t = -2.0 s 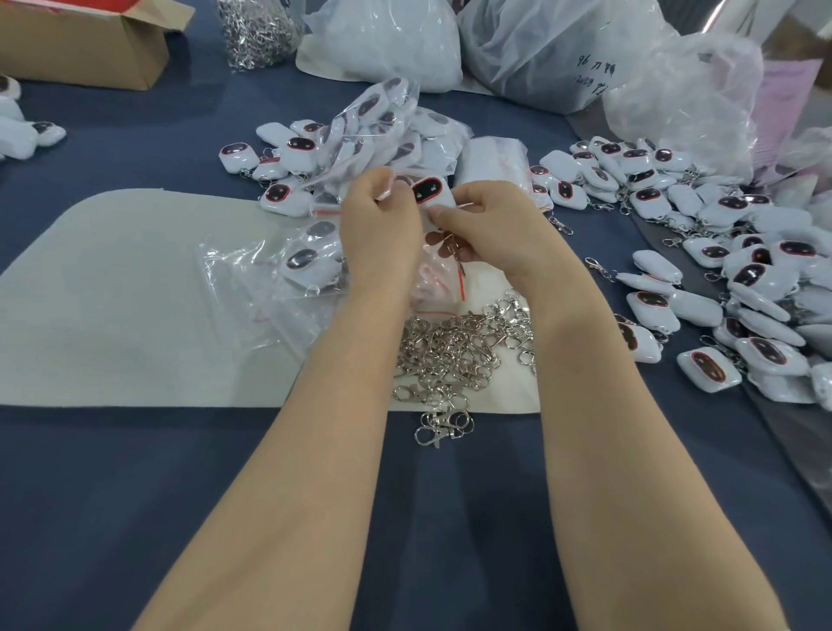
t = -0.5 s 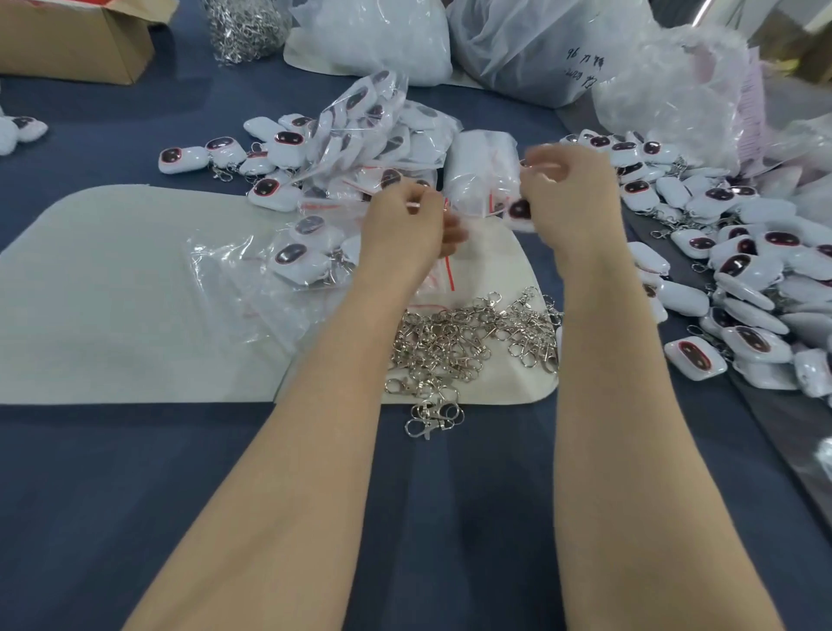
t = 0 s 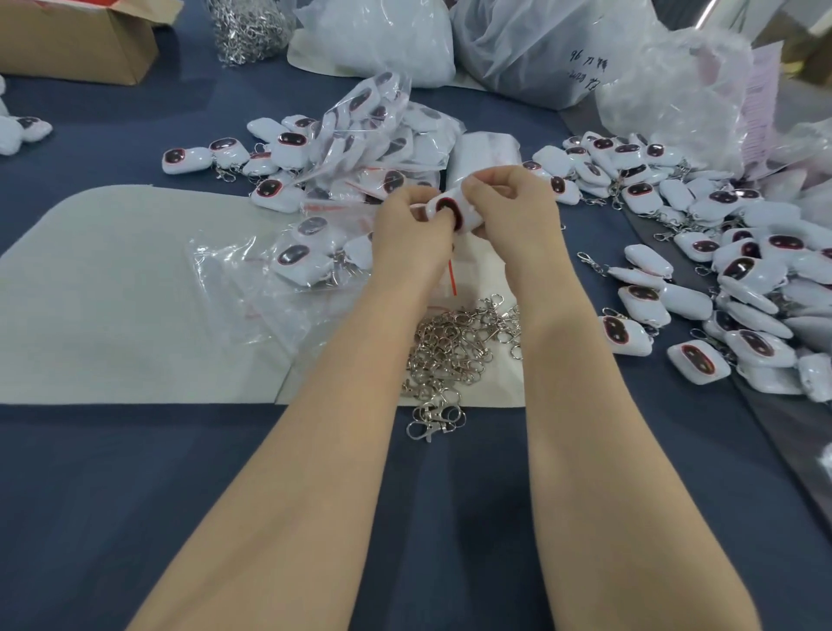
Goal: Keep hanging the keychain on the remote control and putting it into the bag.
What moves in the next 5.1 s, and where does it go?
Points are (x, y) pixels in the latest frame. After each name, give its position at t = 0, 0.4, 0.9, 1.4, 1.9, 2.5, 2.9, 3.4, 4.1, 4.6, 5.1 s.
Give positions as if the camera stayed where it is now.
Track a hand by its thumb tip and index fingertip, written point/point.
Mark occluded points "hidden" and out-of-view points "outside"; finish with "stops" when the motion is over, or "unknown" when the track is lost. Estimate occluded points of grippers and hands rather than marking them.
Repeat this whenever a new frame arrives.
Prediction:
white remote with red-rimmed panel: (452, 211) (442, 198) (488, 202) (476, 208) (471, 203) (485, 196) (457, 179) hidden hidden hidden hidden
white remote with red-rimmed panel: (637, 278) (637, 278) (637, 278) (637, 278) (637, 278) (637, 278) (637, 278) (637, 278) (577, 249) (541, 231) (453, 186)
left hand: (446, 213)/(443, 195) (418, 208)/(439, 181) (467, 235)/(452, 223) (456, 246)/(435, 224) (449, 244)/(434, 230) (439, 255)/(434, 244) (432, 228)/(429, 230) (421, 172)/(411, 167) (456, 235)/(435, 233) (451, 235)/(434, 233) (443, 202)/(443, 198)
right hand: (466, 184)/(465, 181) (428, 210)/(424, 189) (470, 195)/(476, 198) (473, 192)/(460, 195) (457, 212)/(447, 194) (476, 188)/(473, 196) (447, 165)/(465, 166) (444, 214)/(416, 208) (496, 224)/(495, 220) (530, 225)/(548, 211) (464, 204)/(476, 153)

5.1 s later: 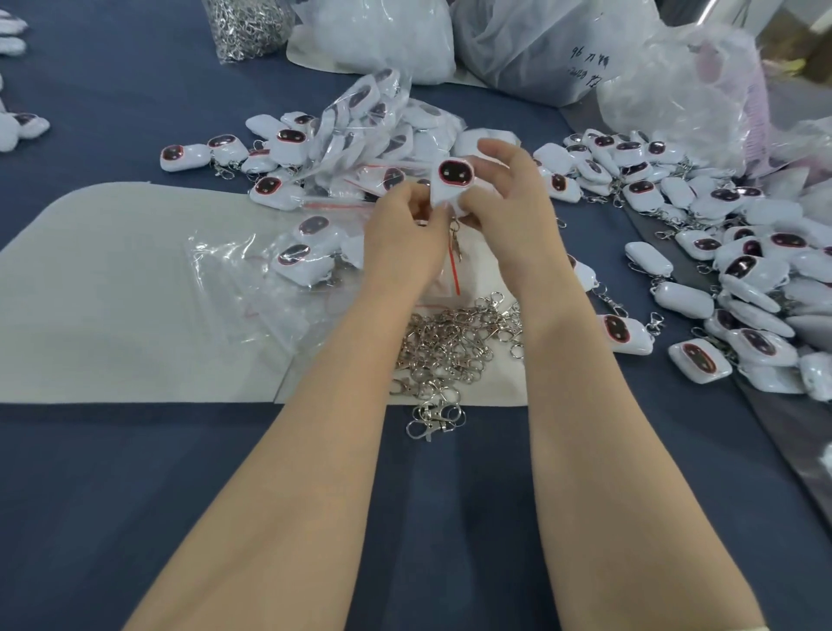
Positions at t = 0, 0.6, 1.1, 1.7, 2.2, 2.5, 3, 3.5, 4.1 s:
white remote with red-rimmed panel: (454, 183) (454, 188) (446, 189) (450, 185) (481, 171) (447, 198) hidden hidden hidden
left hand: (443, 199)/(443, 196) (439, 212)/(443, 208) (433, 206)/(439, 202) (432, 202)/(444, 199) (437, 242)/(427, 238) (410, 201)/(403, 195) (427, 174)/(419, 157) (449, 238)/(427, 230) (461, 233)/(438, 210)
right hand: (465, 201)/(477, 151) (442, 181)/(443, 179) (450, 182)/(433, 179) (442, 199)/(437, 184) (462, 174)/(485, 151) (434, 193)/(468, 181) (420, 210)/(408, 222) (536, 255)/(540, 234) (535, 250)/(545, 232)

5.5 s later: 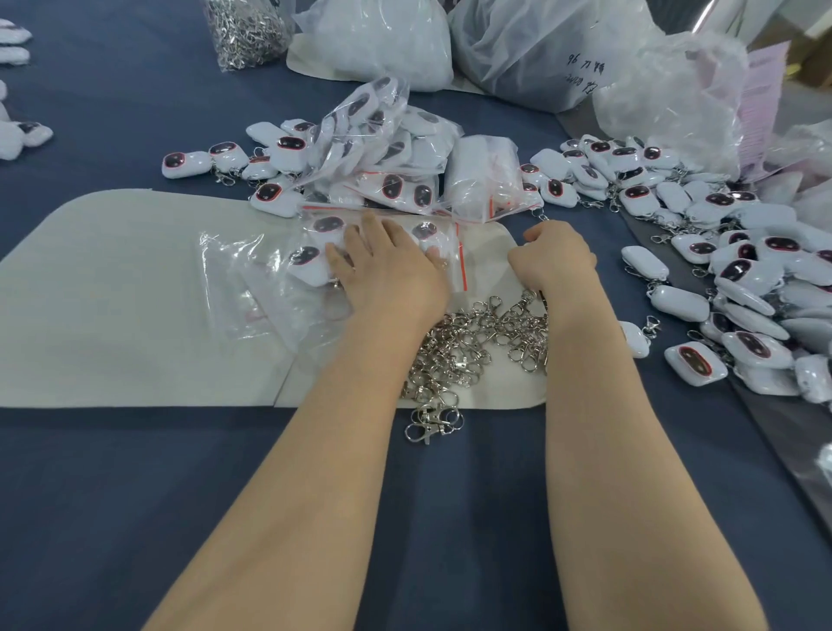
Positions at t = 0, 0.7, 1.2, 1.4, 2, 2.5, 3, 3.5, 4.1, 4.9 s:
white remote with red-rimmed panel: hidden hidden hidden hidden hidden hidden (534, 197) (426, 186) (465, 202) (444, 197)
left hand: (424, 247)/(379, 220) (470, 254)/(411, 225) (483, 251)/(423, 232) (470, 260)/(413, 227) (502, 277)/(476, 231) (504, 267)/(488, 252) (484, 233)/(478, 218) (429, 190)/(452, 216) (443, 217)/(460, 201) (428, 212)/(441, 189)
right hand: (526, 254)/(528, 235) (523, 250)/(526, 236) (518, 214)/(511, 210) (482, 244)/(465, 253) (486, 239)/(462, 241) (531, 232)/(530, 221) (555, 190)/(544, 182) (441, 207)/(447, 204) (447, 203)/(452, 195) (440, 211)/(431, 200)

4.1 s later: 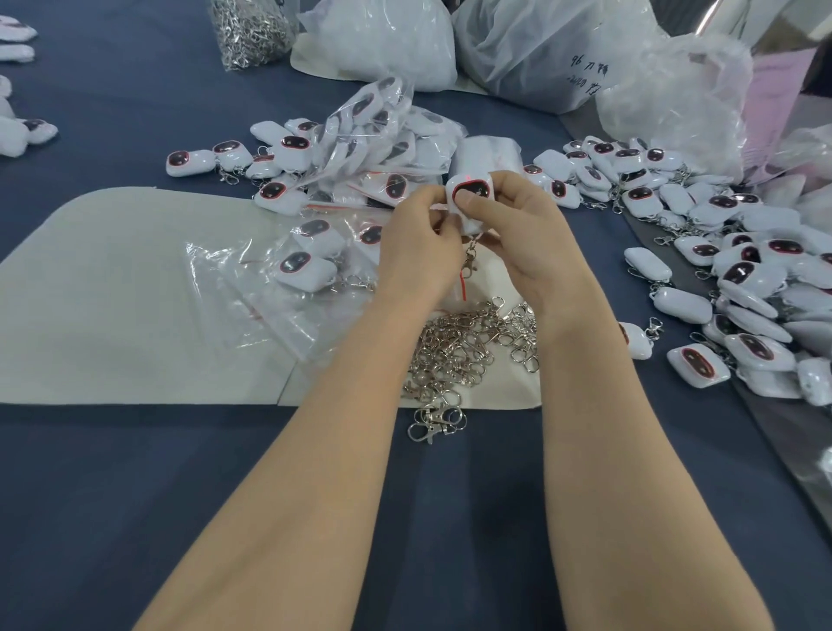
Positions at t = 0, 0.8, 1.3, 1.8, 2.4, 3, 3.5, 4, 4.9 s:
white remote with red-rimmed panel: (471, 202) (449, 196) (477, 180) (511, 187) (514, 193) (429, 196) hidden hidden hidden
white remote with red-rimmed panel: (647, 265) (647, 265) (647, 265) (647, 265) (647, 265) (647, 265) (647, 265) (656, 278) (521, 198)
clear zip bag with red seal: (364, 261) (360, 262) (359, 261) (363, 262) (365, 261) (347, 261) (358, 261) stops
left hand: (447, 217)/(464, 201) (432, 212)/(445, 189) (451, 205)/(431, 193) (453, 262)/(438, 225) (467, 243)/(461, 219) (405, 188)/(403, 176) (443, 207)/(433, 193) (446, 214)/(436, 202) (450, 216)/(438, 210)
right hand: (451, 203)/(456, 195) (444, 211)/(435, 199) (473, 192)/(471, 183) (495, 194)/(501, 191) (498, 196)/(509, 188) (423, 198)/(442, 204) (590, 241)/(610, 220) (589, 260)/(620, 231) (505, 185)/(504, 187)

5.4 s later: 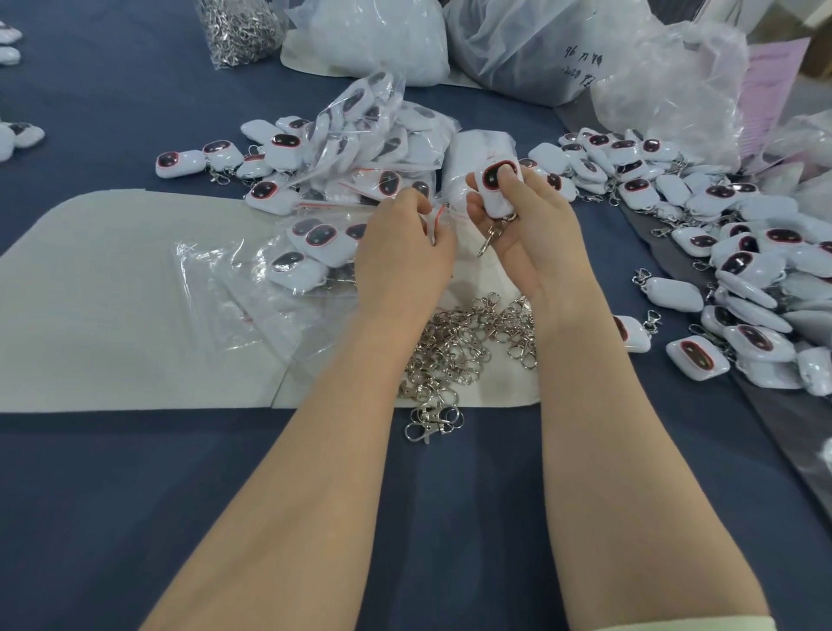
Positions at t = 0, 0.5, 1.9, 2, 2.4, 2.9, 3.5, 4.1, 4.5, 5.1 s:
white remote with red-rimmed panel: (574, 349) (574, 349) (574, 349) (565, 341) (560, 282) (447, 192) (458, 203) (470, 196) (459, 196) (455, 197)
left hand: (444, 211)/(430, 206) (443, 207)/(428, 204) (552, 272)/(542, 252) (568, 350)/(569, 311) (562, 301)/(558, 282) (458, 200)/(443, 153) (412, 191)/(411, 163) (434, 194)/(446, 177) (427, 191)/(443, 174) (423, 192)/(439, 176)
right hand: (496, 174)/(486, 178) (482, 196)/(471, 175) (580, 156)/(559, 144) (585, 155)/(563, 140) (586, 141)/(569, 122) (460, 194)/(465, 153) (440, 212)/(454, 197) (449, 205)/(445, 192) (441, 199)/(429, 193) (441, 197)/(427, 192)

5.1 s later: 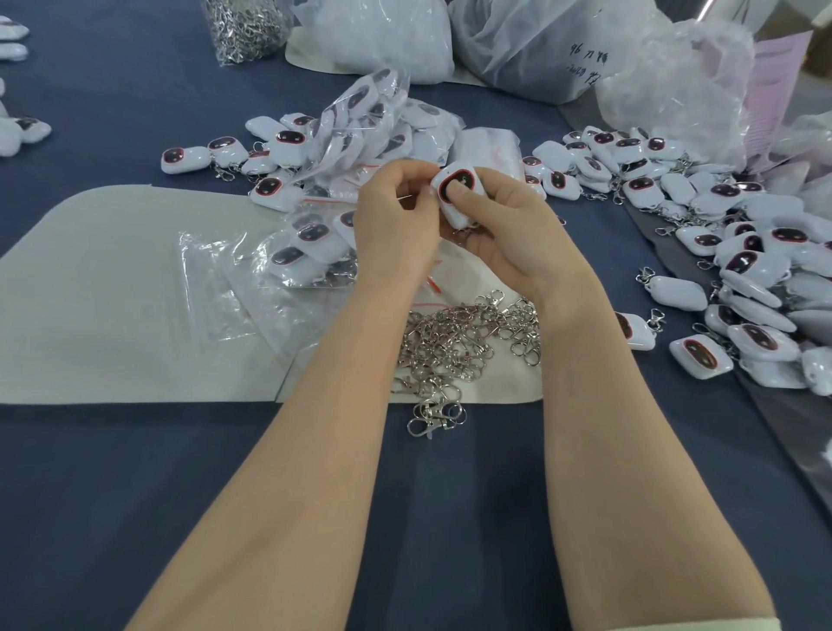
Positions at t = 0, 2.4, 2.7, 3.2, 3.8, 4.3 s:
white remote with red-rimmed panel: (459, 194) (205, 180) stops
white remote with red-rimmed panel: (634, 330) hidden (482, 190) (458, 225) (450, 229) hidden
clear zip bag with red seal: (351, 252) (351, 252) (351, 252) (339, 257) (331, 258) (352, 256)
left hand: (427, 189)/(443, 173) (555, 270)/(552, 270) (498, 189)/(484, 179) (440, 196)/(385, 191) (421, 182)/(371, 180) (464, 200)/(422, 176)
right hand: (445, 194)/(431, 189) (550, 105)/(530, 92) (470, 138)/(472, 190) (451, 208)/(446, 222) (439, 208)/(436, 226) (454, 220)/(449, 233)

